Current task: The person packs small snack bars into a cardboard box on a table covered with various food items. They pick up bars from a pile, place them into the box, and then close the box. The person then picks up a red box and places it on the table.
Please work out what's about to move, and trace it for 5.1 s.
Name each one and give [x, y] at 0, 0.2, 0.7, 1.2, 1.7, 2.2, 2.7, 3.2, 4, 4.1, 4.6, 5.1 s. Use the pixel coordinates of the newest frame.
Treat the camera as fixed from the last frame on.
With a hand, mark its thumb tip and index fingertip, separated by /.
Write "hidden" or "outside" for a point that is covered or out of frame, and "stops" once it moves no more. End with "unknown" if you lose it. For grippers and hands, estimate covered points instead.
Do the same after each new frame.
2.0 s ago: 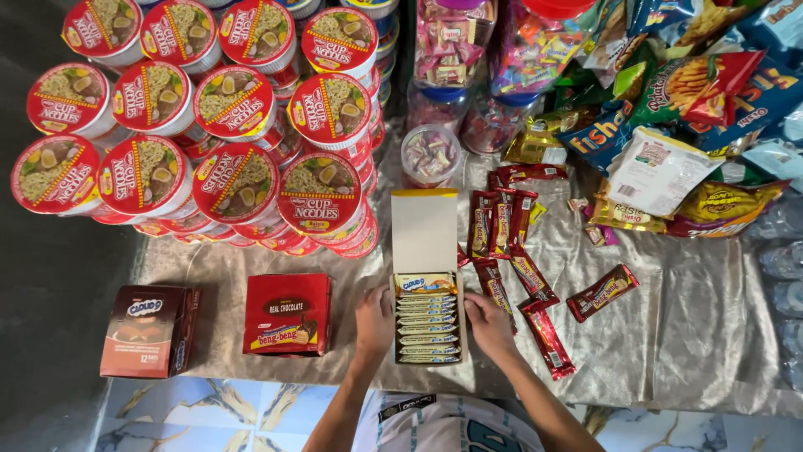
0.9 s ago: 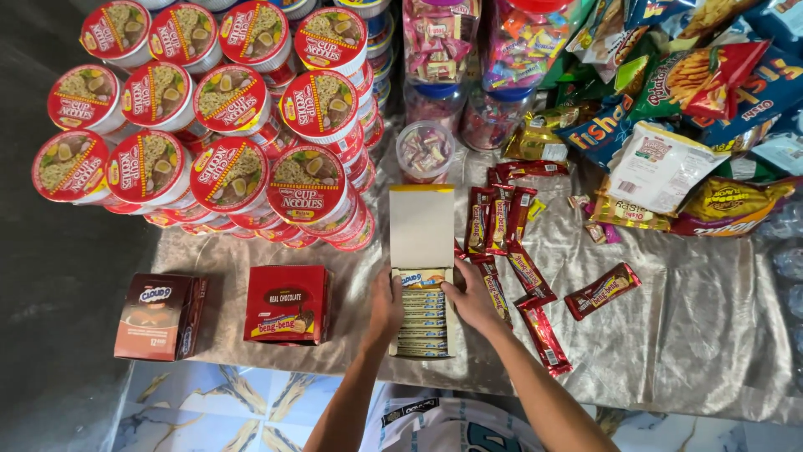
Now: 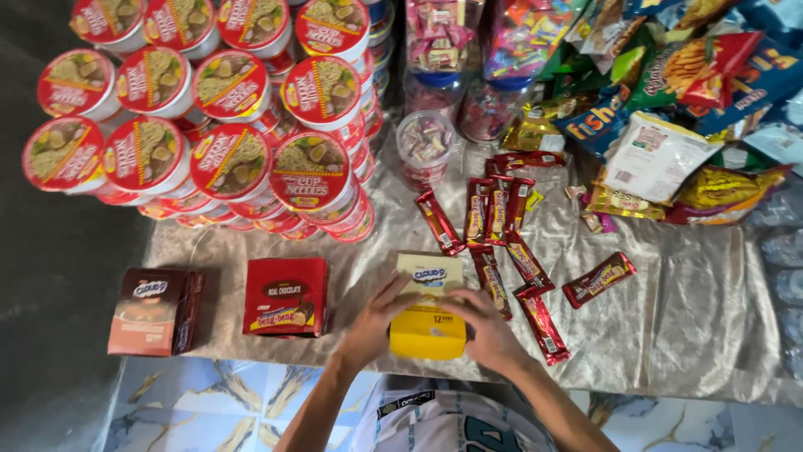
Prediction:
yellow Cloud 9 box: [428, 304] [426, 307] [422, 308] [425, 307] [423, 315] [422, 315] [422, 316] [425, 312] [424, 311] [425, 307] [389, 297] [378, 314]
left hand: [409, 326]/[418, 297] [394, 344]/[415, 309] [397, 369]/[408, 317] [394, 353]/[405, 327] [396, 364]/[405, 347] [389, 370]/[403, 352] [395, 371]/[403, 357] [400, 370]/[413, 357] [402, 323]/[380, 296] [403, 316]/[384, 293] [373, 307]/[356, 293] [303, 321]/[295, 304]
right hand: [452, 334]/[439, 304] [464, 351]/[437, 321] [446, 375]/[436, 335] [445, 359]/[442, 340] [444, 369]/[441, 353] [440, 369]/[438, 358] [437, 372]/[438, 363] [439, 367]/[440, 360] [451, 330]/[466, 309] [448, 321]/[462, 301] [410, 316]/[416, 290] [372, 318]/[377, 288]

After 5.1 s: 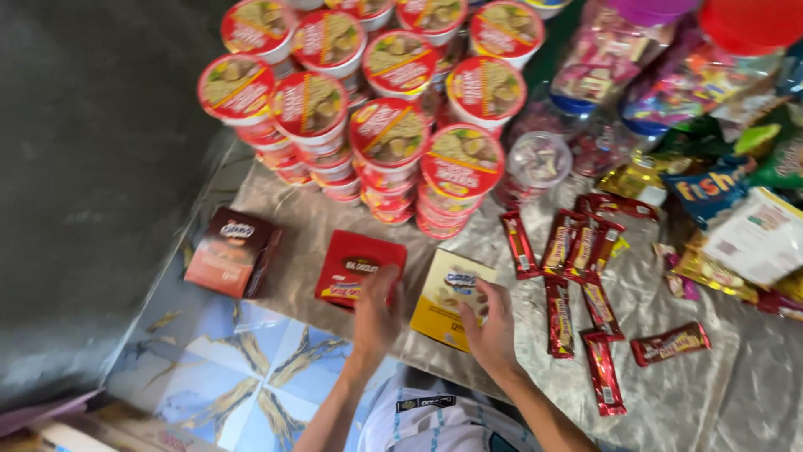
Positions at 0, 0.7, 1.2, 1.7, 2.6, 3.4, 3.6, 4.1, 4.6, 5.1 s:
red Beng-Beng box lid: [358, 270] [362, 282] [356, 283] [435, 277] [691, 382] [682, 406] [666, 381] [690, 385] [779, 398] [764, 388]
red cardboard box base: hidden hidden hidden hidden [693, 392] [683, 413] [670, 390] [696, 394] [694, 377] [694, 377]
left hand: [399, 288]/[395, 270] [326, 282]/[312, 272] [318, 290]/[316, 281] [389, 273]/[385, 275] [673, 372]/[655, 348] [672, 401]/[663, 378] [655, 367]/[642, 355] [680, 389]/[655, 345] [691, 341]/[683, 303] [590, 307]/[588, 289]
right hand: [463, 307]/[477, 281] [387, 299]/[392, 282] [380, 298]/[384, 274] [472, 283]/[482, 259] [736, 401]/[749, 389] [717, 423]/[730, 410] [698, 403]/[716, 388] [732, 402]/[755, 391] outside [784, 422]/outside

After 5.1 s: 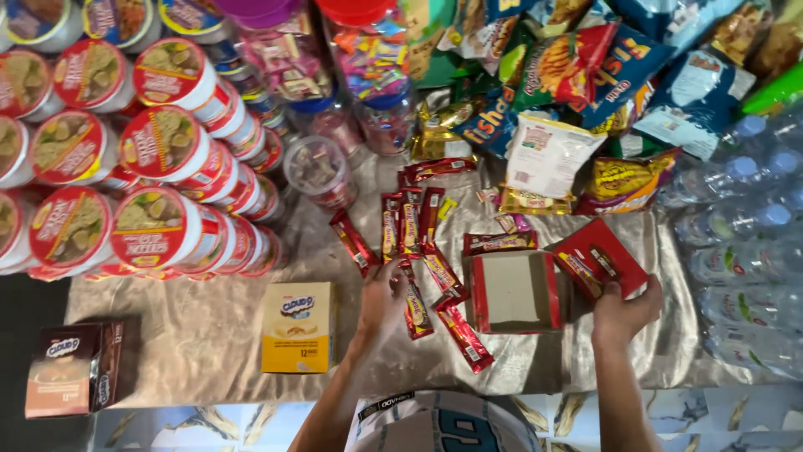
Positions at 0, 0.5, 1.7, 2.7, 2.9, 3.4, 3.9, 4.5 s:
left hand: [403, 275]/[398, 258] [359, 289]/[357, 273] [393, 299]/[393, 277] [476, 283]/[466, 281] [475, 282]/[467, 287] [466, 278]/[458, 287] [383, 289]/[377, 280] [383, 303]/[379, 299]
right hand: [616, 286]/[655, 276] [460, 277]/[465, 261] [420, 321]/[425, 310] [564, 280]/[566, 281] [565, 280]/[561, 286] [568, 280]/[570, 276] [430, 329]/[438, 316] [416, 340]/[425, 329]

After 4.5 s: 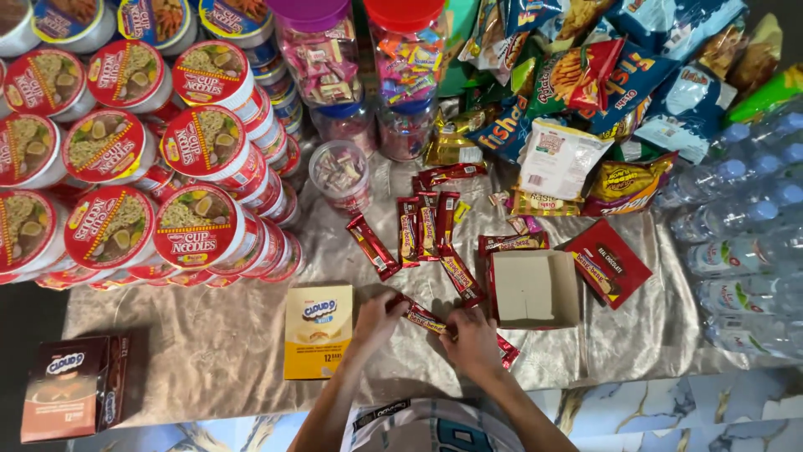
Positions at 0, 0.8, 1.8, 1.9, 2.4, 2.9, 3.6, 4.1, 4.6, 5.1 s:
red Beng-Beng snack bar: [424, 318] [526, 284] [524, 264] [523, 262] [528, 257] stops
red Beng-Beng snack bar: [373, 246] [373, 246] [373, 246] [373, 246] [373, 246] [373, 246] [373, 246] [373, 246] [368, 238] [386, 256]
left hand: [407, 303]/[402, 300] [500, 277]/[498, 260] [512, 265]/[512, 253] [512, 264]/[509, 254] [514, 259]/[512, 243] [517, 254]/[515, 237] [399, 242]/[390, 230] [335, 238]/[329, 215] [339, 241]/[345, 210] [367, 266]/[370, 232]
right hand: [443, 338]/[451, 326] [556, 286]/[558, 275] [560, 268]/[564, 256] [559, 265]/[564, 256] [557, 258]/[568, 244] [555, 259]/[560, 234] [491, 241]/[484, 219] [380, 253]/[379, 242] [371, 268]/[368, 238] [375, 271]/[379, 243]

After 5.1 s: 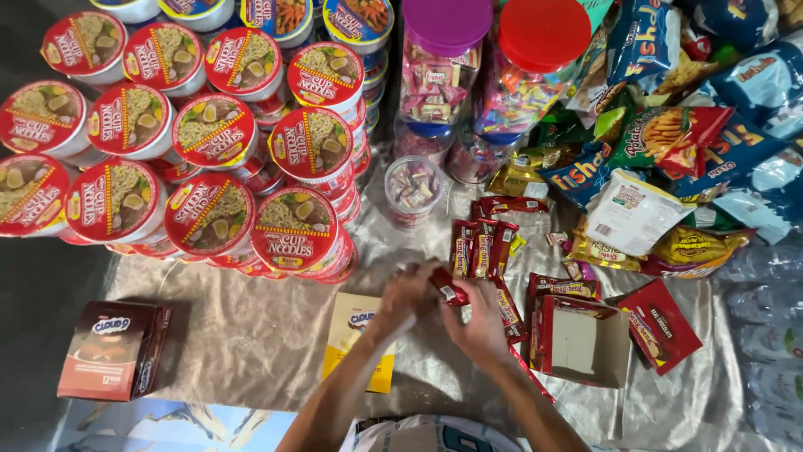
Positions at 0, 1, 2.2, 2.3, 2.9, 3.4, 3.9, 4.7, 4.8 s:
red Beng-Beng snack bar: [444, 286] [583, 339] [592, 334] [591, 333] [592, 329] [583, 322] stops
left hand: [428, 296]/[438, 262] [578, 349]/[570, 326] [594, 341]/[587, 322] [589, 340]/[585, 323] [590, 341]/[585, 325] [576, 333]/[569, 315] [559, 325]/[568, 302] [485, 265]/[485, 243] [472, 263]/[477, 234]
right hand: [445, 307]/[456, 281] [634, 346]/[646, 324] [638, 348]/[644, 329] [637, 349]/[643, 332] [639, 352]/[646, 341] [628, 345]/[632, 339] [617, 336]/[629, 311] [533, 316]/[536, 311] [503, 315]/[502, 312]

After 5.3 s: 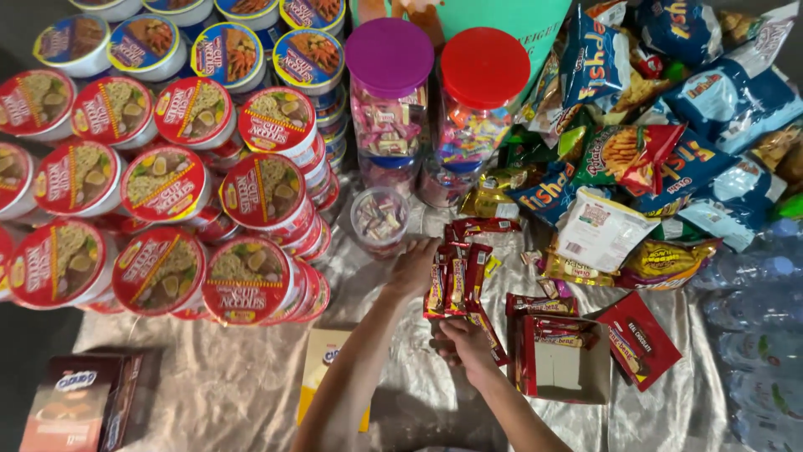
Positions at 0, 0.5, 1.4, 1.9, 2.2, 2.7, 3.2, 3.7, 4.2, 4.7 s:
pair of red Beng-Beng snack bars: [445, 282] [442, 286] [589, 345] [594, 357] [575, 355] [577, 353] [578, 354] [574, 350] [572, 349] [563, 338]
left hand: [418, 270]/[439, 238] [433, 272]/[437, 245] [577, 354]/[569, 328] [582, 364]/[575, 344] [559, 365]/[558, 349] [553, 357]/[557, 349] [552, 355]/[576, 319] [550, 353]/[573, 320] [554, 365]/[571, 319] [534, 348]/[519, 308]
right hand: [442, 326]/[439, 325] [448, 313]/[446, 315] [630, 356]/[643, 333] [626, 370]/[639, 347] [599, 376]/[607, 356] [599, 377]/[604, 361] [590, 368]/[608, 319] [580, 367]/[594, 325] [586, 369]/[591, 320] [569, 348]/[582, 312]

